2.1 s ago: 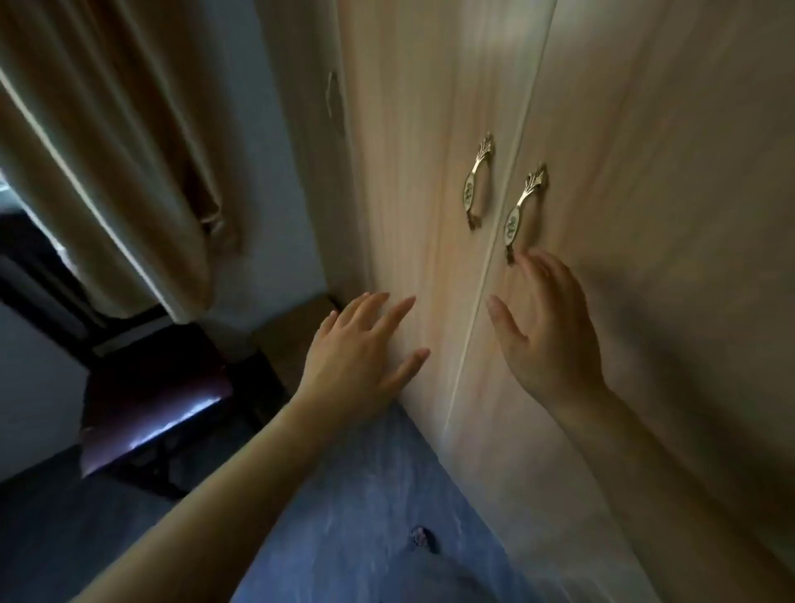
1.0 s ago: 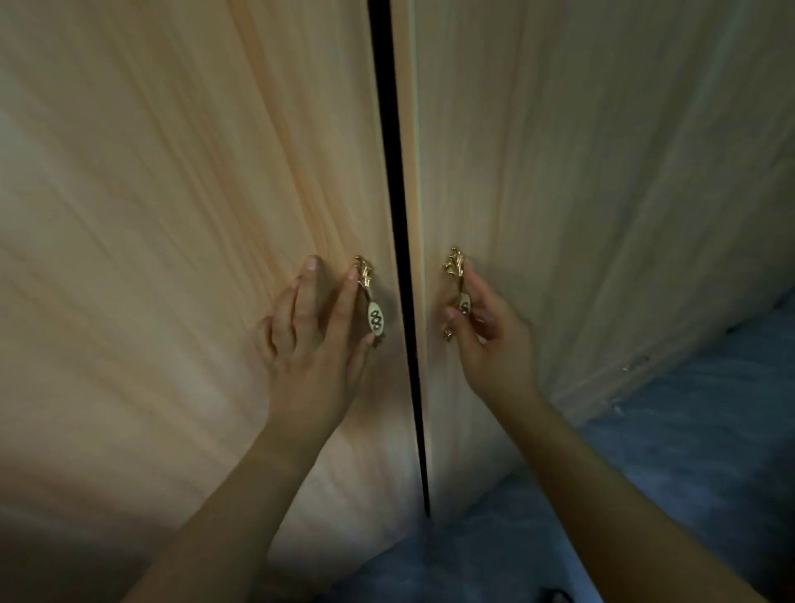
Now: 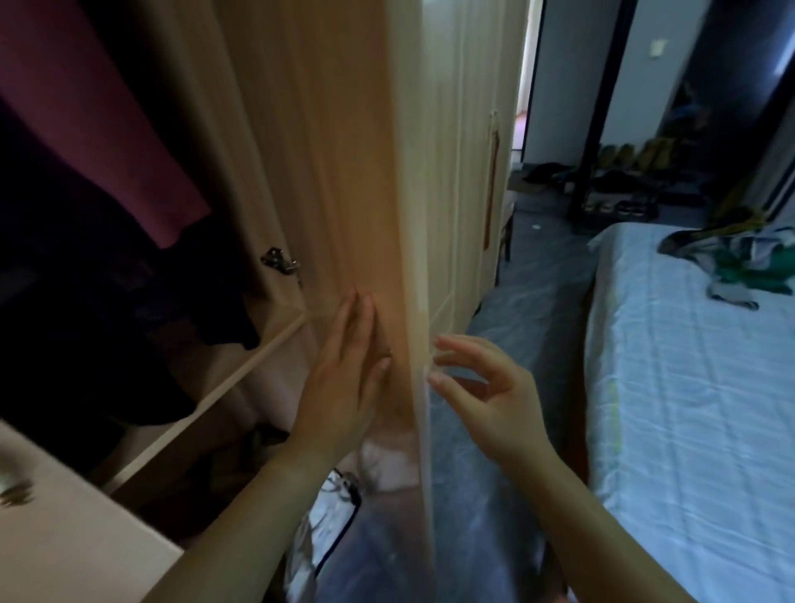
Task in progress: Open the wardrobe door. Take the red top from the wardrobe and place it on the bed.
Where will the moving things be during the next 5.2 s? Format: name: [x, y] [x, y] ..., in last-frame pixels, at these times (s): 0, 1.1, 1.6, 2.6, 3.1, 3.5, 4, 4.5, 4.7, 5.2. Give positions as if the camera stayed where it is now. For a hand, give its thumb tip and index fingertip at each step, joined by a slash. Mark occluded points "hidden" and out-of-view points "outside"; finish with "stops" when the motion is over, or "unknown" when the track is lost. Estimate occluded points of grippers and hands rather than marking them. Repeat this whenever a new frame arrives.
light wooden wardrobe door: [354, 224] [436, 154] [402, 186] stops
light wooden wardrobe door: [62, 535] [62, 535] [62, 535] outside hidden hidden hidden hidden hidden hidden
left hand: [388, 350]/[361, 288] [479, 276]/[461, 226] [260, 390]/[248, 339] outside outside unknown
right hand: [431, 374]/[435, 338] [513, 278]/[530, 223] [332, 362]/[338, 324] outside outside unknown

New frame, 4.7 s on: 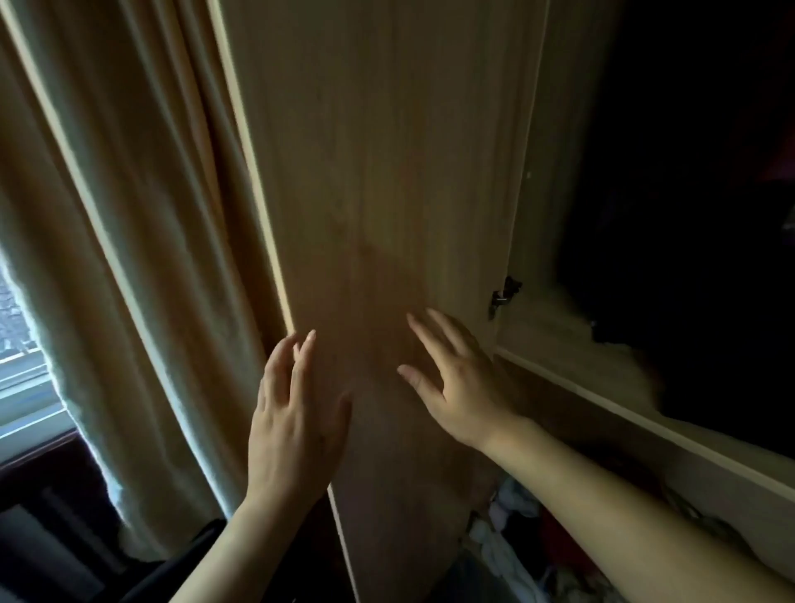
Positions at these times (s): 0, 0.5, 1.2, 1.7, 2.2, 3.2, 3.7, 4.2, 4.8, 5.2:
red top on an orange hanger: outside outside outside outside outside outside outside [777, 431] hidden hidden
left hand: [346, 391]/[306, 333] [658, 162]/[614, 107] outside outside outside outside outside outside unknown
right hand: [400, 365]/[407, 307] [715, 88]/[735, 18] outside outside outside outside outside outside unknown

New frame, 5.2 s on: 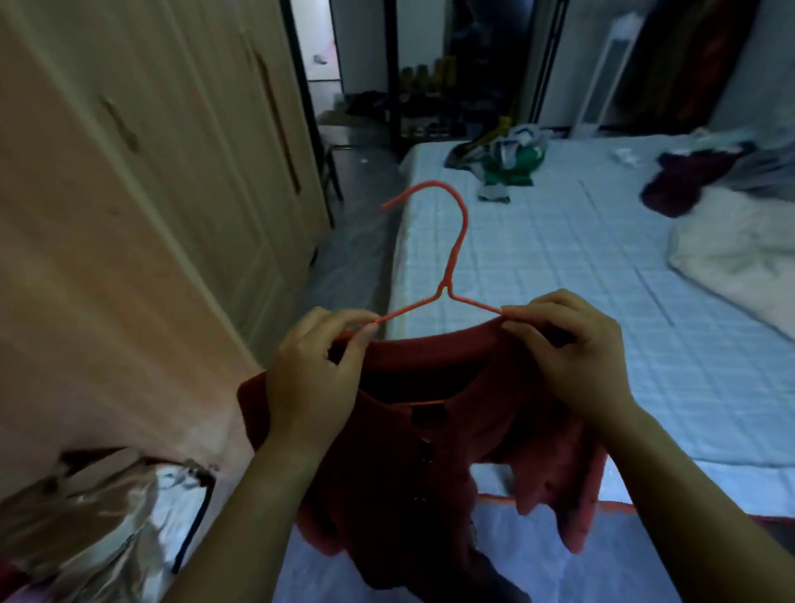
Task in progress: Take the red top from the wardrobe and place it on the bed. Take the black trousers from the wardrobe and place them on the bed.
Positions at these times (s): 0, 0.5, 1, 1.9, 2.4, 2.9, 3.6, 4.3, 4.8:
red top on an orange hanger: [422, 479] [465, 376] [389, 376] stops
left hand: [369, 323]/[375, 318] [456, 220]/[458, 217] [432, 305]/[418, 307] outside unknown
right hand: [507, 321]/[503, 308] [525, 233]/[523, 226] [470, 304]/[473, 305] outside unknown

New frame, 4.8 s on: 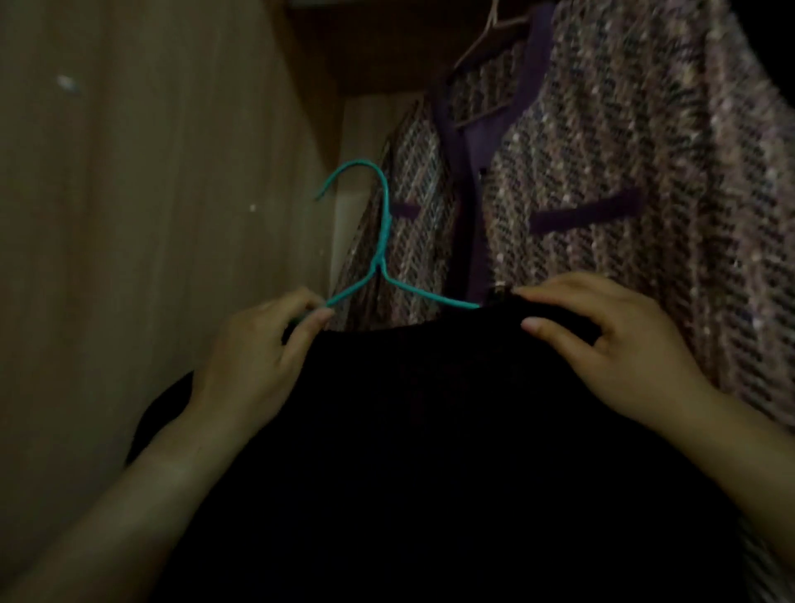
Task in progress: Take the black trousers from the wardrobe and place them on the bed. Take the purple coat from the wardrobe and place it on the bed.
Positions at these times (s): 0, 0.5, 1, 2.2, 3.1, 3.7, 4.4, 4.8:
left hand: [327, 310]/[328, 318] outside unknown

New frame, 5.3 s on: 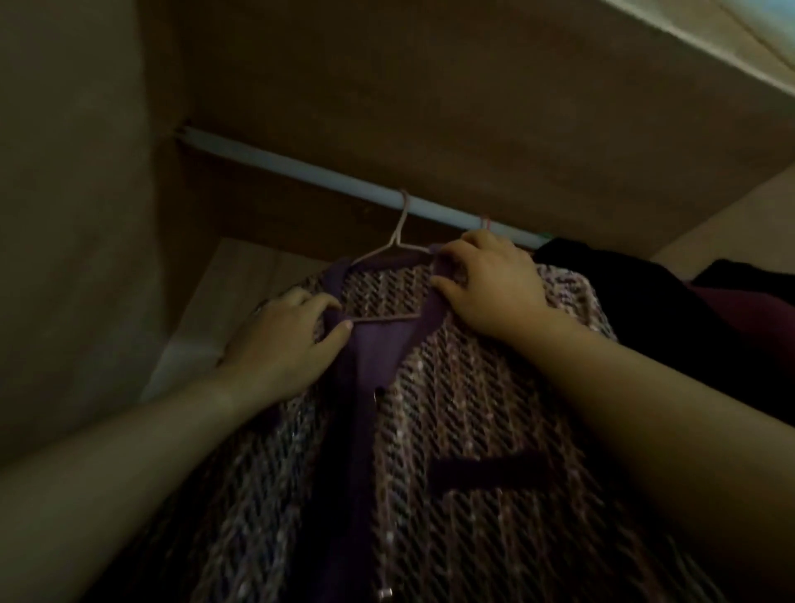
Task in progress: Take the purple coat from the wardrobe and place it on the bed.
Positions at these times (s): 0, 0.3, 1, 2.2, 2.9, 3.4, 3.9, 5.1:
purple tweed coat on a pink hanger: [404, 460] [400, 428] [378, 445] hidden hidden hidden hidden hidden
left hand: [352, 318]/[340, 309] [343, 306]/[337, 280] [325, 271]/[317, 239] unknown
right hand: [429, 274]/[437, 248] [434, 260]/[438, 247] [441, 255]/[440, 240] unknown

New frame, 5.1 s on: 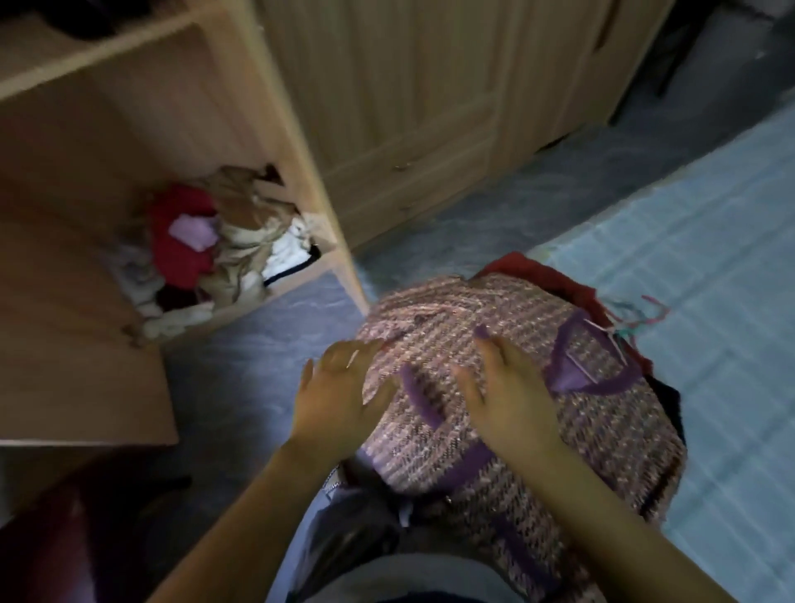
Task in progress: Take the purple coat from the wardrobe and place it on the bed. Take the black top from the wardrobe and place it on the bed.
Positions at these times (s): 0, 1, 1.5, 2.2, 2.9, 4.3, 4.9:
left hand: [394, 380]/[379, 341] outside outside unknown
right hand: [459, 362]/[478, 347] outside unknown

